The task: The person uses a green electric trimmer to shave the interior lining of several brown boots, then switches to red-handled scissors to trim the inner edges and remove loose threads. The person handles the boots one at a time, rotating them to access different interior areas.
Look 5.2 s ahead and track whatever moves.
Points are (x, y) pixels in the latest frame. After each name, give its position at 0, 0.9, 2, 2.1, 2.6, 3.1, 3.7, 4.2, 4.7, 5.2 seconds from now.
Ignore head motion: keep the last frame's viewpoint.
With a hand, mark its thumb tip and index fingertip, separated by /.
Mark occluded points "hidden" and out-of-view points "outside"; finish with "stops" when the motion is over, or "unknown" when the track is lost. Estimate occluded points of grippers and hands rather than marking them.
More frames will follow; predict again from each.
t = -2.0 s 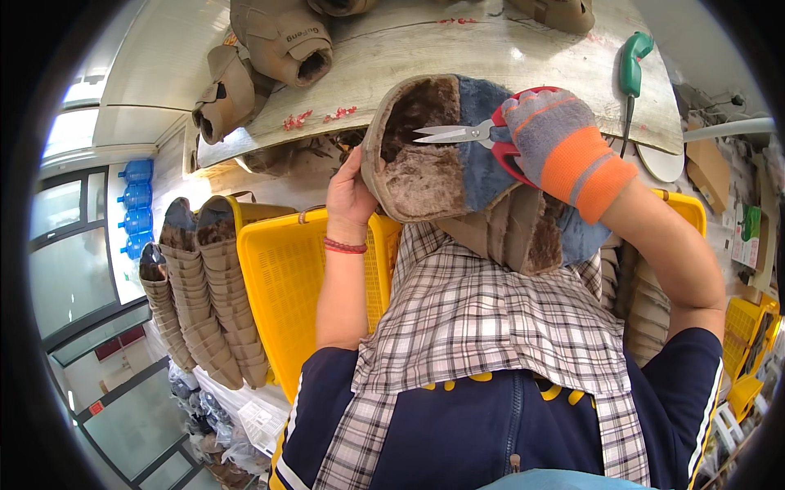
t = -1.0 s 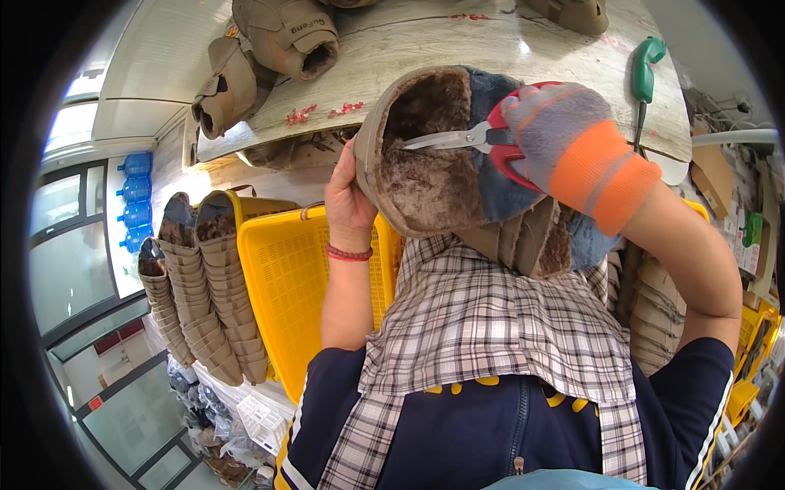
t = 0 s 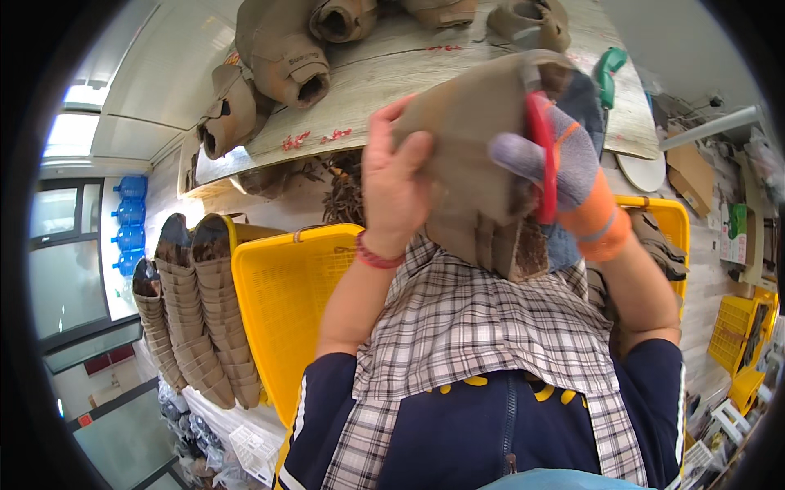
red-handled scissors: (536, 110) (568, 179) (604, 160) (547, 137) (456, 142) (463, 124) (444, 124) (481, 83) (667, 120) (685, 169)
stack of nested brown boot uppers: (497, 243) (487, 217) (503, 234) (503, 234) (503, 234) (503, 234) (503, 234) (503, 234) (505, 230) (493, 218)
brown fur-lined boot upper: (485, 135) (546, 217) hidden hidden hidden hidden hidden hidden hidden hidden
brown fur-lined boot upper: (229, 115) (229, 115) (236, 114) (305, 117) (424, 134) (427, 144) (428, 150) (441, 148) (602, 110) (630, 123)
left hand: (408, 130)/(418, 101) (432, 192)/(452, 189) (199, 195)/(205, 177) (254, 192)/(265, 169) (344, 182)/(358, 159) (345, 179)/(363, 159) (347, 178)/(366, 157) (351, 167)/(372, 144) (553, 193)/(556, 167) (587, 218)/(575, 155)
right hand: (499, 142)/(510, 115) (533, 210)/(523, 190) (588, 183)/(601, 144) (550, 157)/(555, 118) (493, 153)/(496, 125) (505, 128)/(507, 91) (481, 113)/(475, 110) (483, 124)/(510, 87) (593, 117)/(634, 95) (639, 141)/(661, 127)

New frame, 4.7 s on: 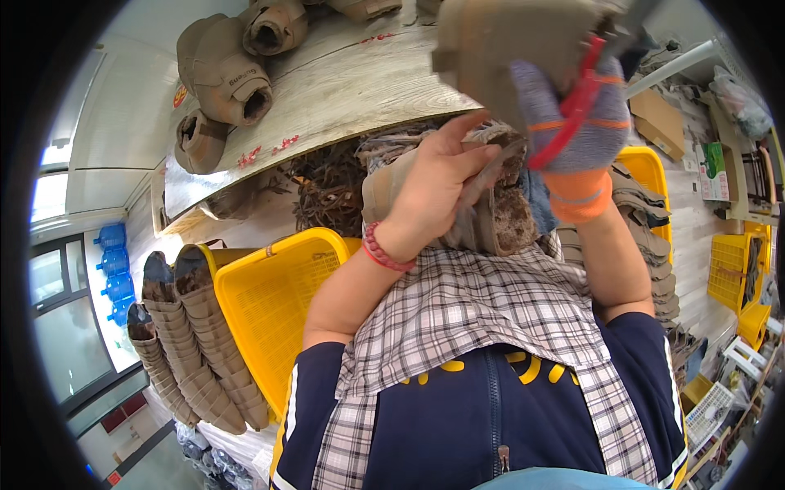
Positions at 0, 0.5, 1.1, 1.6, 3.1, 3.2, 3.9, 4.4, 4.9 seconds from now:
red-handled scissors: (601, 49) (636, 99) (661, 144) (539, 158) (506, 120) (457, 118) (644, 111) (549, 143) (581, 165)
stack of nested brown boot uppers: (460, 202) (446, 192) (457, 192) (459, 194) (482, 230) stops
brown fur-lined boot upper: (527, 55) (566, 64) (607, 157) (526, 196) hidden hidden hidden hidden hidden
brown fur-lined boot upper: (200, 141) (200, 141) (200, 141) (200, 141) (278, 165) (320, 156) (372, 121) (423, 145) (433, 140)
left hand: (497, 153)/(498, 128) (543, 174)/(517, 112) (300, 174)/(285, 160) (380, 189)/(398, 178) (244, 239)/(248, 216) (275, 233)/(281, 210) (432, 177)/(415, 153) (443, 179)/(433, 170) (429, 154)/(414, 146)
right hand: (519, 64)/(559, 32) (577, 79)/(600, 62) (608, 161)/(629, 130) (513, 190)/(504, 167) (514, 136)/(501, 91) (489, 134)/(479, 98) (632, 125)/(635, 111) (585, 159)/(578, 127) (603, 190)/(619, 167)

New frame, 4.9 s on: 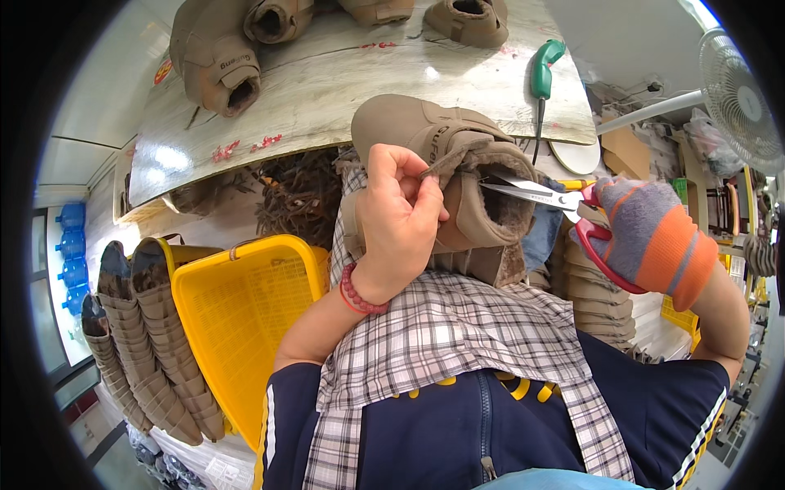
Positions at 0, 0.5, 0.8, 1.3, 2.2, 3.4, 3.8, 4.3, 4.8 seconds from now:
red-handled scissors: (569, 202) (567, 211) (556, 217) (556, 214) (536, 121) (574, 175) (476, 129) (470, 129) (576, 88)
brown fur-lined boot upper: (448, 165) (444, 161) (442, 158) (436, 158) (267, 131) (368, 105) (328, 84) (337, 84) (410, 67)
right hand: (588, 227)/(603, 206) (585, 242)/(607, 226) (559, 249)/(587, 244) (545, 258)/(593, 247) (493, 151)/(489, 131) (574, 201)/(594, 172) (490, 157)/(515, 133) (487, 154)/(512, 134) (555, 96)/(540, 93)

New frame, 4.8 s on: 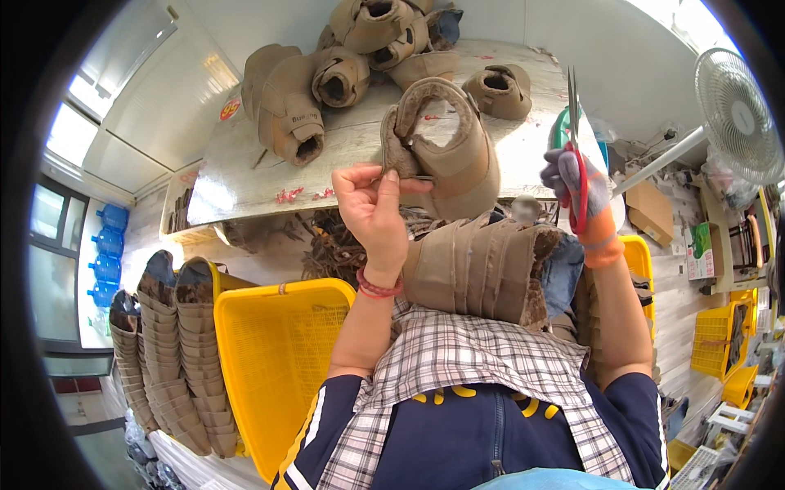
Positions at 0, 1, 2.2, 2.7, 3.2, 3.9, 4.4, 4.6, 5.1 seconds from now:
red-handled scissors: (574, 149) (558, 251) (590, 227) (457, 229) (414, 230) (416, 223) (429, 192) (422, 192) (434, 183)
brown fur-lined boot upper: (444, 147) (538, 271) hidden hidden hidden hidden hidden hidden hidden
brown fur-lined boot upper: (290, 122) (290, 122) (332, 168) (392, 230) (383, 233) (384, 231) (396, 223) stops
left hand: (391, 173)/(375, 170) (509, 261)/(519, 226) (285, 209)/(285, 188) (351, 259)/(359, 243) (340, 247)/(352, 236) (346, 249)/(353, 233) (357, 251)/(359, 227) stops
right hand: (557, 158)/(548, 157) (524, 284)/(520, 255) (577, 261)/(575, 230) (491, 237)/(487, 216) (452, 239)/(449, 226) (463, 238)/(458, 222) (460, 183)/(461, 173) (453, 182)/(452, 172) (473, 174)/(470, 154)

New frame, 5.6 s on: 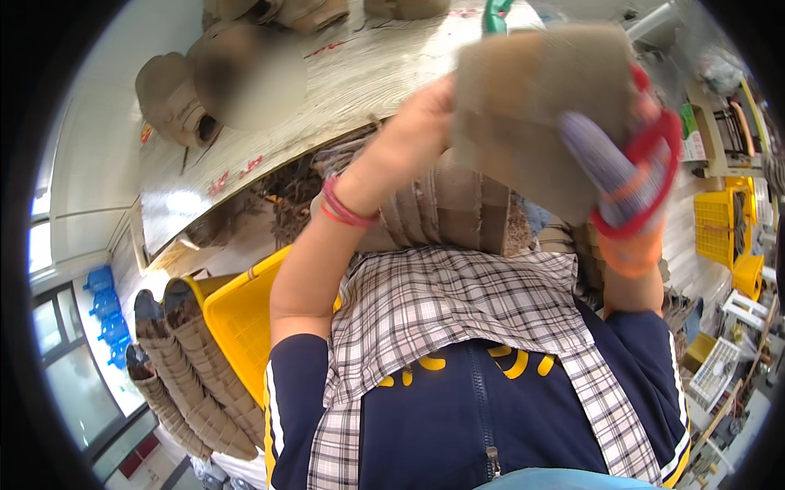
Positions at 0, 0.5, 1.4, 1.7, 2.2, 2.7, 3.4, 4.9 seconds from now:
red-handled scissors: (644, 104) (551, 153) (600, 166) (550, 82) (350, 87) (347, 87) (505, 23) (554, 150)
stack of nested brown boot uppers: (442, 214) (440, 193) (430, 192) (430, 192) (430, 192) (430, 192) (430, 192) (443, 190)
brown fur-lined boot upper: (540, 116) (524, 185) hidden hidden hidden hidden hidden hidden
brown fur-lined boot upper: (406, 6) (406, 6) outside (349, 26) (312, 87) (324, 85) (386, 42) (540, 176)
left hand: (486, 120)/(498, 88) (481, 195)/(499, 146) outside (247, 85)/(268, 65) (240, 167)/(257, 144) (248, 163)/(266, 139) (288, 106)/(309, 86) (473, 192)/(480, 175)
right hand: (568, 127)/(599, 67) (512, 193)/(507, 156) (592, 183)/(574, 168) (537, 105)/(557, 73) (384, 82)/(387, 54) (389, 71)/(385, 57) (484, 43)/(480, 41) (518, 181)/(518, 159)

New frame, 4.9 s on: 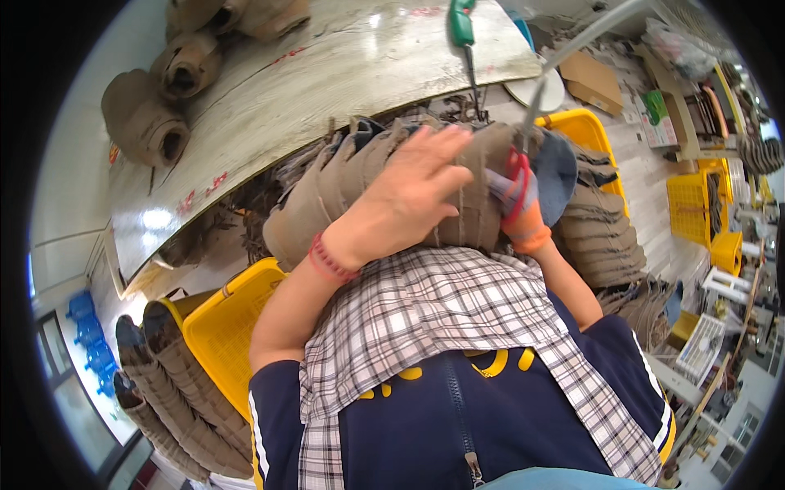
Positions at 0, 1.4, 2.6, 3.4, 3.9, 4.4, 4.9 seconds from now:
red-handled scissors: (522, 149) (442, 34) (397, 172) (340, 242) (338, 244) (335, 212) (327, 209)
stack of nested brown boot uppers: (411, 196) (318, 73) (315, 101) hidden hidden hidden hidden
brown fur-lined boot upper: (149, 132) (149, 132) (325, 236) (325, 254) (323, 256) (326, 248) (326, 245)
left hand: (440, 200)/(447, 183) (207, 156)/(218, 150) (280, 278)/(294, 265) (298, 288)/(304, 279) (299, 289)/(301, 276) (290, 277)/(289, 261) (271, 256)/(281, 237)
right hand: (486, 183)/(486, 160) (440, 36)/(427, 36) (410, 190)/(411, 162) (369, 231)/(363, 216) (362, 230)/(362, 224) (360, 198)/(351, 183) (349, 189)/(345, 184)

